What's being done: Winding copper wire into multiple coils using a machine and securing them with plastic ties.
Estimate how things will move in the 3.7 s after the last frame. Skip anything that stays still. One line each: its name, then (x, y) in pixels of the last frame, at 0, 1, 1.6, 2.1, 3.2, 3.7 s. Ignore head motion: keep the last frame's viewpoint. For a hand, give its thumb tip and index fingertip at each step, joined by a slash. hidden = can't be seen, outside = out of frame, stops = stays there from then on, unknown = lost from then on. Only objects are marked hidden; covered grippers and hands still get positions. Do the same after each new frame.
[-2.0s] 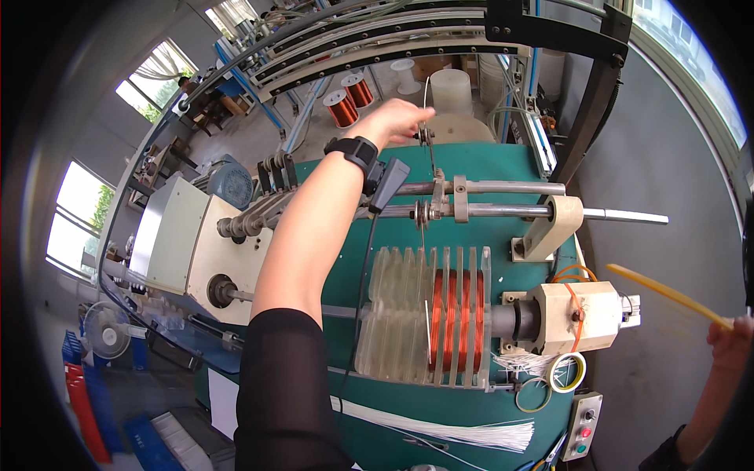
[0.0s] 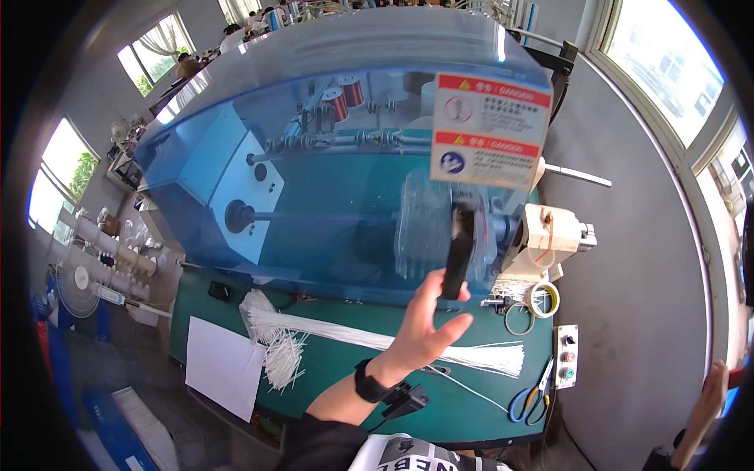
blue transparent machine cover: (348, 165) (364, 236) stops
flat yellow stick: hidden (543, 392) (485, 327) stops
bundle of long white ties: (377, 341) (377, 341) (377, 341) (377, 341) (418, 341) (383, 339)
left hand: (470, 319)/(461, 276) (258, 452)/(257, 446) outside (304, 447)/(301, 458) (418, 341)/(416, 335) (424, 344)/(425, 338)
right hand: (715, 374)/(717, 367) (503, 392)/(506, 380) (562, 426)/(569, 434) (568, 433)/(570, 436) (458, 368)/(468, 338) (469, 353)/(475, 343)

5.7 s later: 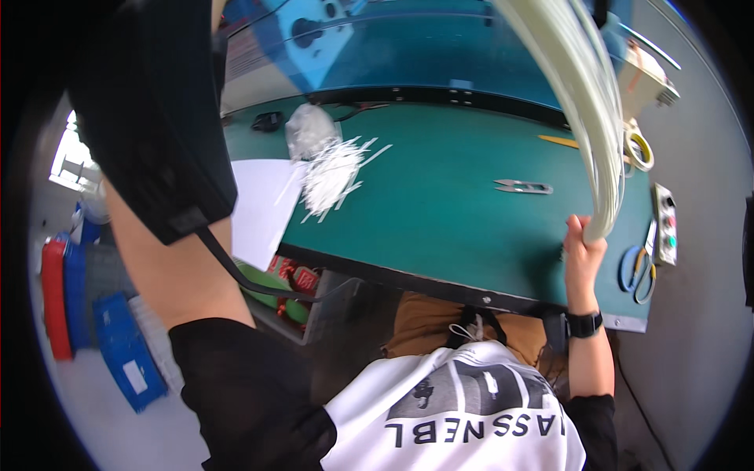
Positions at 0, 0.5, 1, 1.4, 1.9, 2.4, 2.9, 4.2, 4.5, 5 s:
bundle of long white ties: (571, 77) (390, 266) (407, 273) (426, 277) (430, 275) (472, 281) (454, 281) (455, 274) (456, 275) (456, 283)
short white tie piece: hidden hidden (354, 187) (440, 208) (468, 208) (554, 241) stops
right hand: (575, 219)/(573, 225) (571, 268)/(562, 249) (579, 280)/(569, 262) (575, 291)/(566, 267) (573, 288)/(566, 266) (568, 280)/(570, 254) (533, 271)/(531, 243) (620, 266)/(641, 250) (631, 272)/(646, 256) (522, 271)/(530, 258)

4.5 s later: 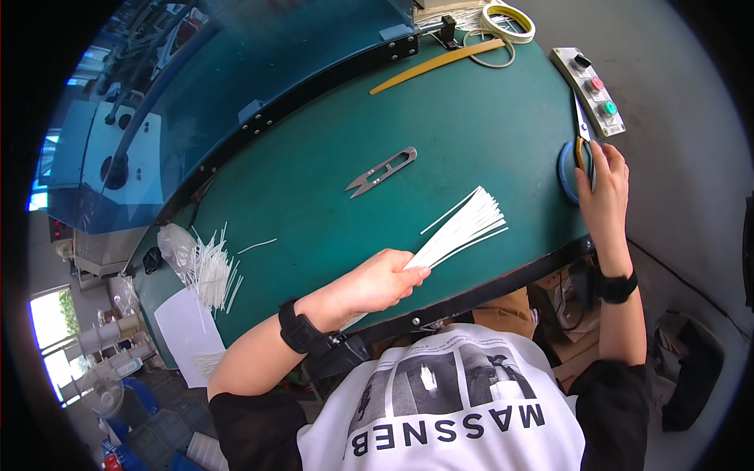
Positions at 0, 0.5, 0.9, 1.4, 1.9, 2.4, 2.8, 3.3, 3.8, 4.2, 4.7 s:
bundle of long white ties: (386, 283) (389, 294) (393, 280) (393, 280) (393, 280) (397, 288) (400, 287) (404, 286) (398, 281) (374, 301) (371, 305)
blue and yellow handled scissors: (583, 147) (583, 147) (583, 147) (580, 145) (509, 330) (489, 307) (483, 302) (488, 296) (494, 284) (497, 280) (500, 275)
left hand: (429, 270)/(416, 287) (435, 276)/(422, 295) (435, 263)/(427, 279) (434, 262)/(425, 278) (436, 262)/(426, 280) (441, 267)/(433, 283) (443, 269)/(433, 286) (444, 273)/(434, 292) (442, 269)/(431, 287) (447, 273)/(437, 292) (444, 275)/(433, 292)
right hand: (576, 174)/(586, 145) (439, 263)/(438, 246) (592, 178)/(611, 157) (594, 166)/(596, 128) (499, 346)/(499, 335) (472, 316)/(485, 324) (464, 307)/(482, 323) (472, 299)/(492, 316) (476, 287)/(507, 307) (480, 286)/(511, 304) (483, 284)/(521, 298)

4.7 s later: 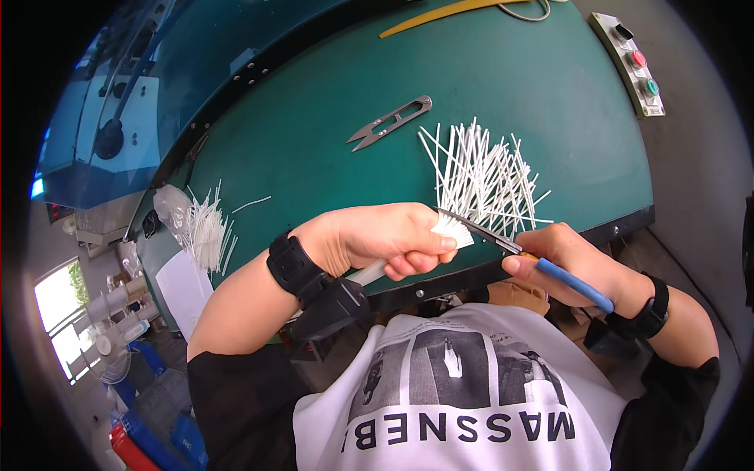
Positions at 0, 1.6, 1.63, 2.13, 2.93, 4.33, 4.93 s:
bundle of long white ties: (371, 273) (388, 294) (389, 294) (421, 290) (419, 282) (397, 265) (414, 283)
blue and yellow handled scissors: (522, 254) (566, 199) (567, 200) (575, 205) (566, 183) (574, 304) (564, 315)
left hand: (457, 246)/(443, 264) (532, 237)/(521, 255) (538, 238)/(526, 257) (541, 253)/(538, 272) (532, 242)/(535, 246) (457, 248)/(446, 261) (486, 260)/(465, 272)
right hand: (501, 262)/(540, 281) (534, 240)/(529, 188) (533, 241)/(531, 185) (534, 243)/(538, 166) (528, 227)/(527, 140) (565, 321)/(571, 310) (552, 333)/(557, 323)

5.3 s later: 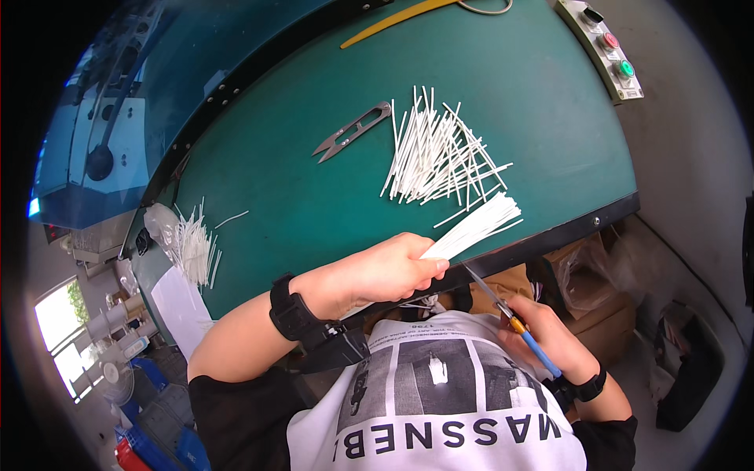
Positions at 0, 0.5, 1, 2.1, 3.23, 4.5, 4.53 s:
bundle of long white ties: (375, 294) (375, 296) (369, 300) (369, 285) (368, 295) (277, 296) (278, 292)
blue and yellow handled scissors: (512, 320) (488, 305) (483, 303) (499, 270) (504, 243) (537, 110) (537, 110)
left hand: (446, 264)/(436, 279) (451, 262)/(440, 280) (453, 264)/(440, 283) (449, 231)/(429, 254) (434, 221)/(412, 256) (437, 170)/(438, 153) (437, 173)/(434, 152)
right hand: (503, 338)/(504, 314) (471, 321)/(476, 297) (464, 314)/(474, 298) (478, 275)/(509, 281) (488, 268)/(516, 236) (395, 230)/(384, 196) (385, 226)/(376, 189)

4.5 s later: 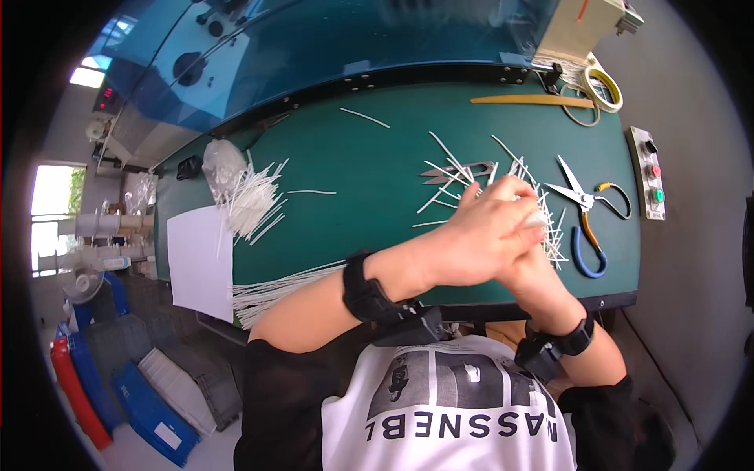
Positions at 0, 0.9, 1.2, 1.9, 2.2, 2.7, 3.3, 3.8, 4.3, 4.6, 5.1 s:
blue transparent machine cover: (318, 47) (318, 47) (318, 47) (318, 47) (318, 47) (318, 47) (318, 47) (318, 47) (318, 47) outside (142, 107)
bundle of long white ties: (324, 276) (406, 101) (411, 100) (401, 109) stops
grey metal thread snips: (459, 173) (459, 173) (459, 173) (473, 166) (466, 156) (469, 153) (384, 184) (274, 179) stops
pile of short white tie pieces: (524, 206) (524, 206) (524, 206) (524, 206) (508, 215) (486, 214) (364, 238) (255, 227) (208, 235) stops
short white tie piece: (366, 117) (366, 117) (392, 126) (450, 151) (446, 146) hidden hidden hidden hidden hidden hidden
left hand: (531, 233)/(526, 218) (293, 124)/(294, 111) (383, 129)/(386, 126) (469, 168)/(463, 159) (447, 153)/(455, 145) (466, 213)/(453, 164) (386, 268)/(392, 242) (268, 254)/(261, 219) outside unknown
right hand: (473, 255)/(472, 226) (541, 84)/(539, 92) (522, 68)/(521, 77) (548, 221)/(550, 154) (535, 261)/(527, 185) (507, 244)/(506, 211) (411, 261)/(396, 219) (299, 232)/(293, 200) (581, 224)/(603, 194) (584, 226)/(602, 196) (604, 239)/(610, 205)

